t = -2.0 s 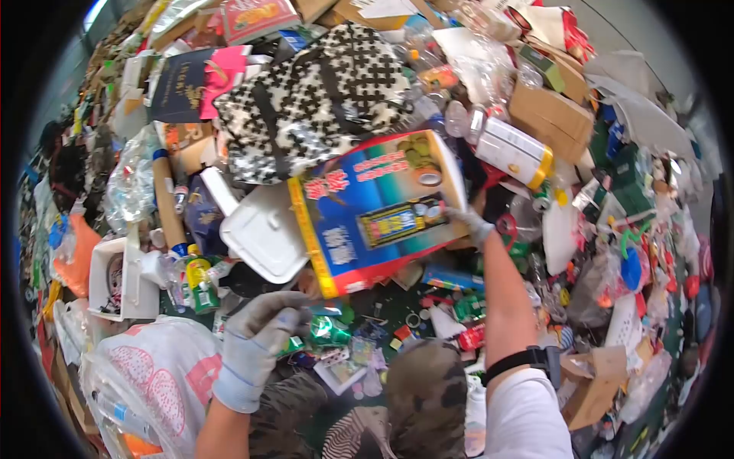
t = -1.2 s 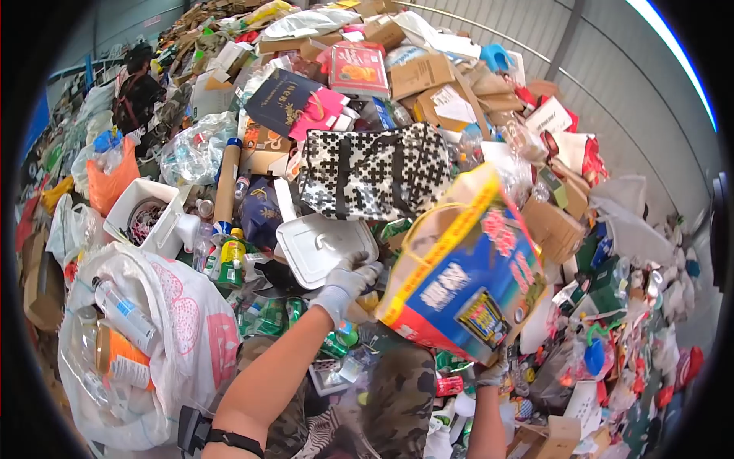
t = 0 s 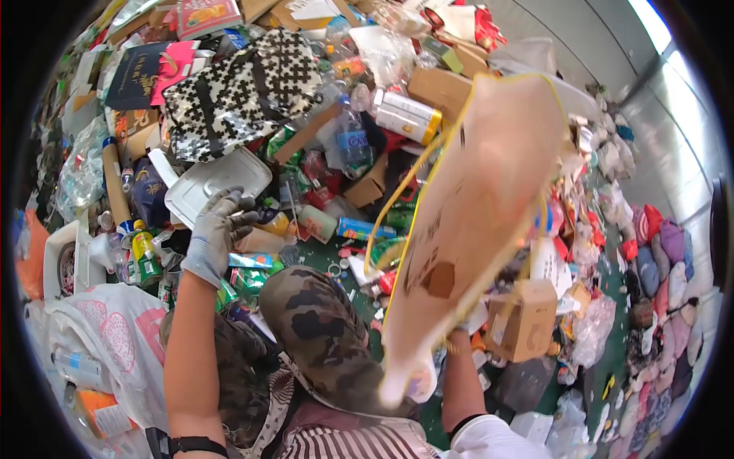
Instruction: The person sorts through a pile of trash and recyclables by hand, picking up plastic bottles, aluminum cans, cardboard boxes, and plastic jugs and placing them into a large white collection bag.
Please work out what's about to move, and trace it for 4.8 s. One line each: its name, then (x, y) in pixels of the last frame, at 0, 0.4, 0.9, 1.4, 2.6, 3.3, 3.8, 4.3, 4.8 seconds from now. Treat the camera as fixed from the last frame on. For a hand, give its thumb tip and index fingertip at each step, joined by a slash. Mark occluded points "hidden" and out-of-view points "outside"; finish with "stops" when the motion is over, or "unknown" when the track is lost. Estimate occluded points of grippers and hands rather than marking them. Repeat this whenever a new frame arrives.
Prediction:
blue and red coconut drink bag: (476, 218) (565, 202) (526, 237) stops
clear bottle with green label: hidden hidden hidden hidden (299, 254) (310, 267) (309, 267) (301, 276) (278, 198)
clear tea bottle with picture label: hidden (435, 251) (435, 251) (435, 251) (435, 251) (425, 245) (432, 250) (329, 280) (316, 198)
crumpled clear bottle: hidden hidden (445, 226) (445, 226) (445, 226) (445, 226) (445, 226) (346, 250) (348, 180)
left hand: (233, 195)/(238, 189) (223, 208)/(232, 203) (231, 253)/(230, 256) (358, 257)/(355, 257) (307, 263)/(299, 255) (315, 265)/(309, 258) (316, 269)/(308, 260) (300, 265)/(303, 266) (265, 184)/(271, 183)
right hand: (479, 290)/(468, 277) (543, 274)/(533, 258) (423, 272)/(426, 268) (407, 267)/(411, 267) (315, 282)/(316, 265) (423, 250)/(432, 244) (426, 250)/(444, 238) (339, 263)/(334, 259) (339, 189)/(318, 196)

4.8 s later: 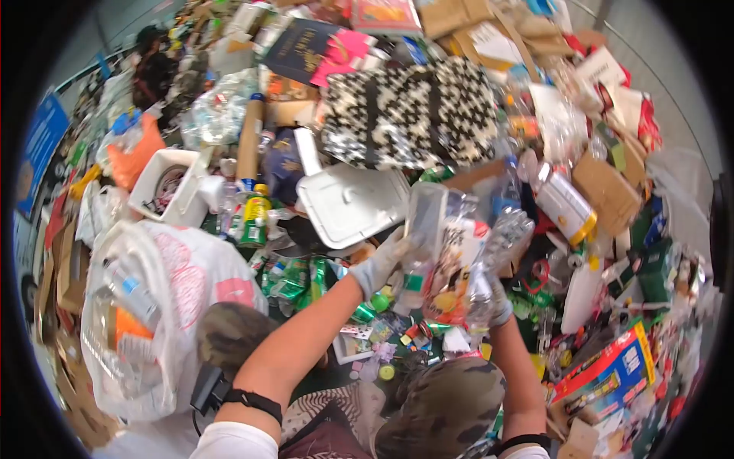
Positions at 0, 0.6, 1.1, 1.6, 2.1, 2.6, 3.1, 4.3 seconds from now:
white woven sack with pink print: (161, 316) (161, 316) (161, 316) (173, 330) (135, 311) (135, 325) (138, 312) (428, 252)
clear bottle with green label: (421, 250) hidden (98, 329) (92, 304) hidden hidden hidden hidden
clear tea bottle with picture label: (456, 264) (63, 228) (84, 310) (81, 292) (83, 284) (86, 277) hidden hidden
crumpled clear bottle: (495, 264) (63, 182) (57, 281) (92, 303) (84, 316) (88, 311) hidden hidden
right hand: (485, 271)/(461, 266) (46, 221)/(59, 192) (65, 317)/(70, 272) (91, 321)/(71, 274) (95, 321)/(74, 288) (119, 284)/(118, 238) (160, 240)/(164, 221) (495, 317)/(503, 310)

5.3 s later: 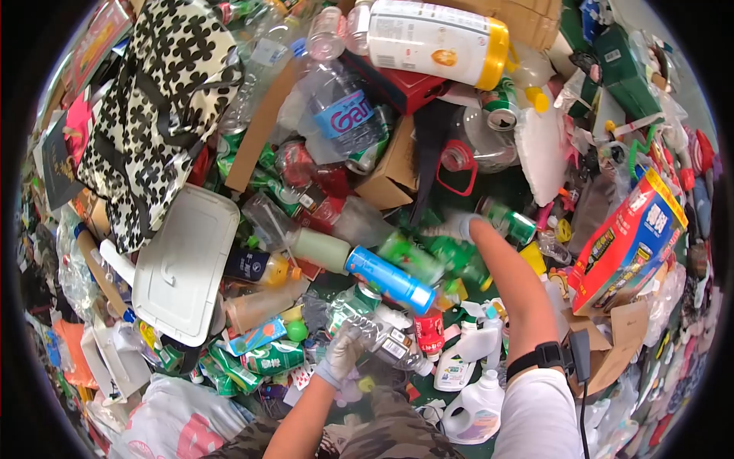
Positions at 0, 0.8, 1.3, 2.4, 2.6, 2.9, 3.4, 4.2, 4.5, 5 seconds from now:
white woven sack with pink print: (183, 422) (183, 422) (183, 422) (183, 422) (183, 422) outside outside hidden outside outside
clear bottle with dark barcode label: (378, 336) (338, 304) (213, 353) hidden hidden hidden hidden hidden hidden hidden
large green soda bottle: (456, 255) (373, 300) (262, 332) hidden hidden hidden hidden hidden hidden hidden
small bottle with light green label: (411, 257) (347, 267) (192, 299) hidden hidden hidden hidden hidden hidden hidden
blue tube can: (390, 280) (326, 333) stops
left hand: (353, 331)/(361, 315) (323, 284)/(338, 282) (158, 353)/(197, 304) unknown
right hand: (427, 237)/(438, 210) (388, 266)/(364, 274) (293, 251)/(246, 262) unknown

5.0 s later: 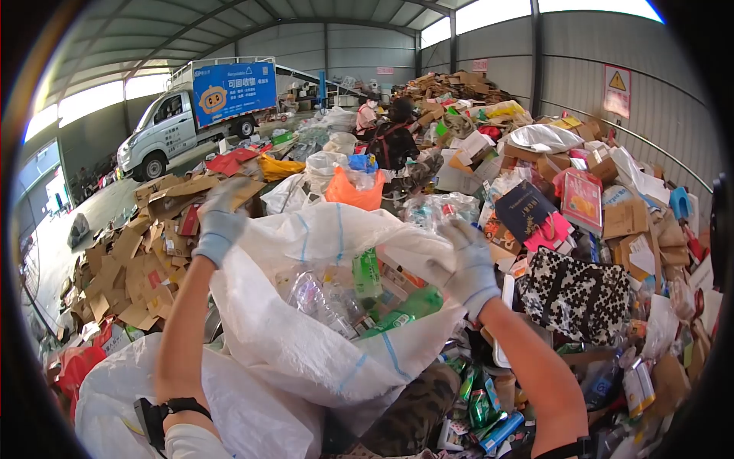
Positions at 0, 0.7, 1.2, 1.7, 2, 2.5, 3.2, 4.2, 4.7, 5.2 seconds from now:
white woven sack with pink print: (338, 310) (347, 316) (345, 332) (332, 297) (332, 297) (332, 297) (332, 297) (332, 297) (332, 297) (326, 320)
clear bottle with pale blue label: hidden hidden hidden hidden outside (569, 451) (523, 407) (425, 333) hidden hidden
large clear water jug with red label: (609, 440) (609, 440) (609, 440) (609, 440) (609, 440) (609, 440) (612, 436) (615, 363) (597, 290) (397, 274)
left hand: (242, 212)/(245, 184) (305, 249)/(305, 220) (344, 234)/(353, 229) (558, 316)/(559, 316) (560, 400)/(559, 401) (553, 427)/(539, 441) (531, 397)/(527, 402) (442, 375)/(426, 338) (316, 271)/(288, 255) (258, 283)/(237, 264)
right hand: (432, 270)/(442, 231) (348, 412)/(321, 384) (395, 425)/(380, 404) (582, 432)/(583, 427) outside (560, 456)/(570, 447) (602, 434)/(598, 433) (581, 438)/(570, 429) (588, 414)/(583, 371) (467, 383)/(457, 334)

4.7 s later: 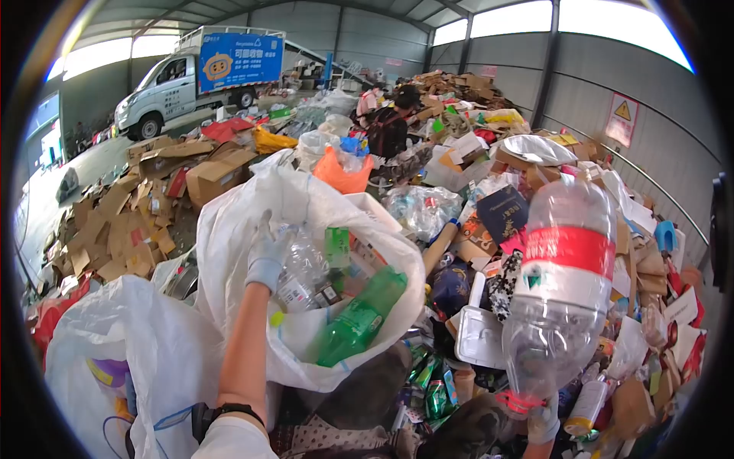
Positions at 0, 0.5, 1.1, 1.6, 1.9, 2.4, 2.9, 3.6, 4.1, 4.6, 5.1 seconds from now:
white woven sack with pink print: (304, 281) (296, 294) (281, 281) (284, 247) (266, 260) stops
large clear water jug with red label: (559, 287) (357, 234) (252, 215) (272, 233) (254, 308) stops
Ganten water bottle with blue label: (560, 395) (560, 395) (560, 395) (560, 395) (560, 395) (560, 394) (544, 398) (510, 417) (485, 404) (471, 408) (482, 396)
small brown cardboard box: (542, 426) (542, 426) (542, 426) (542, 426) (542, 426) (542, 426) (535, 448) outside stops
small clear bottles with white labels: hidden hidden hidden hidden hidden hidden hidden hidden (543, 406) (534, 416) (532, 422)
left hand: (289, 233)/(265, 215) (234, 240)/(217, 220) (175, 174)/(183, 166) (164, 175)/(149, 165) (379, 232)/(375, 198) (496, 409)/(496, 400) (484, 423)/(483, 419) (487, 413)/(480, 408) (498, 398)/(492, 389) (484, 391)/(475, 386) (493, 375)/(486, 371)
right hand: (540, 411)/(539, 368) (416, 353)/(413, 307) (288, 291)/(286, 245) (291, 294)/(296, 262) (481, 344)/(478, 329) (544, 406)/(557, 407) (537, 440)/(546, 436) (510, 425)/(527, 418) (511, 417)/(524, 408) (525, 419)/(532, 420) (532, 422)/(529, 421)

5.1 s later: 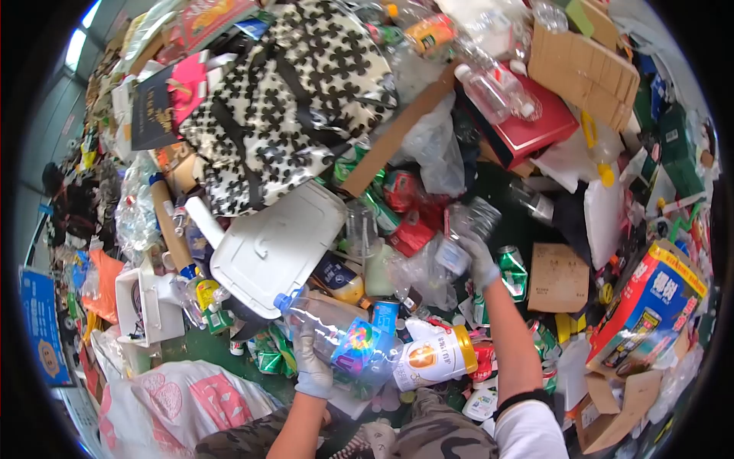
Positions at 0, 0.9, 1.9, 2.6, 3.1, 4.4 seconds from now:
white woven sack with pink print: (178, 411) (178, 411) (178, 411) (178, 411) outside outside
Ganten water bottle with blue label: (344, 339) outside hidden hidden hidden hidden
small clear bottles with white labels: (464, 235) (287, 393) outside outside outside outside
right hand: (464, 245)/(458, 232) outside/(237, 385) unknown

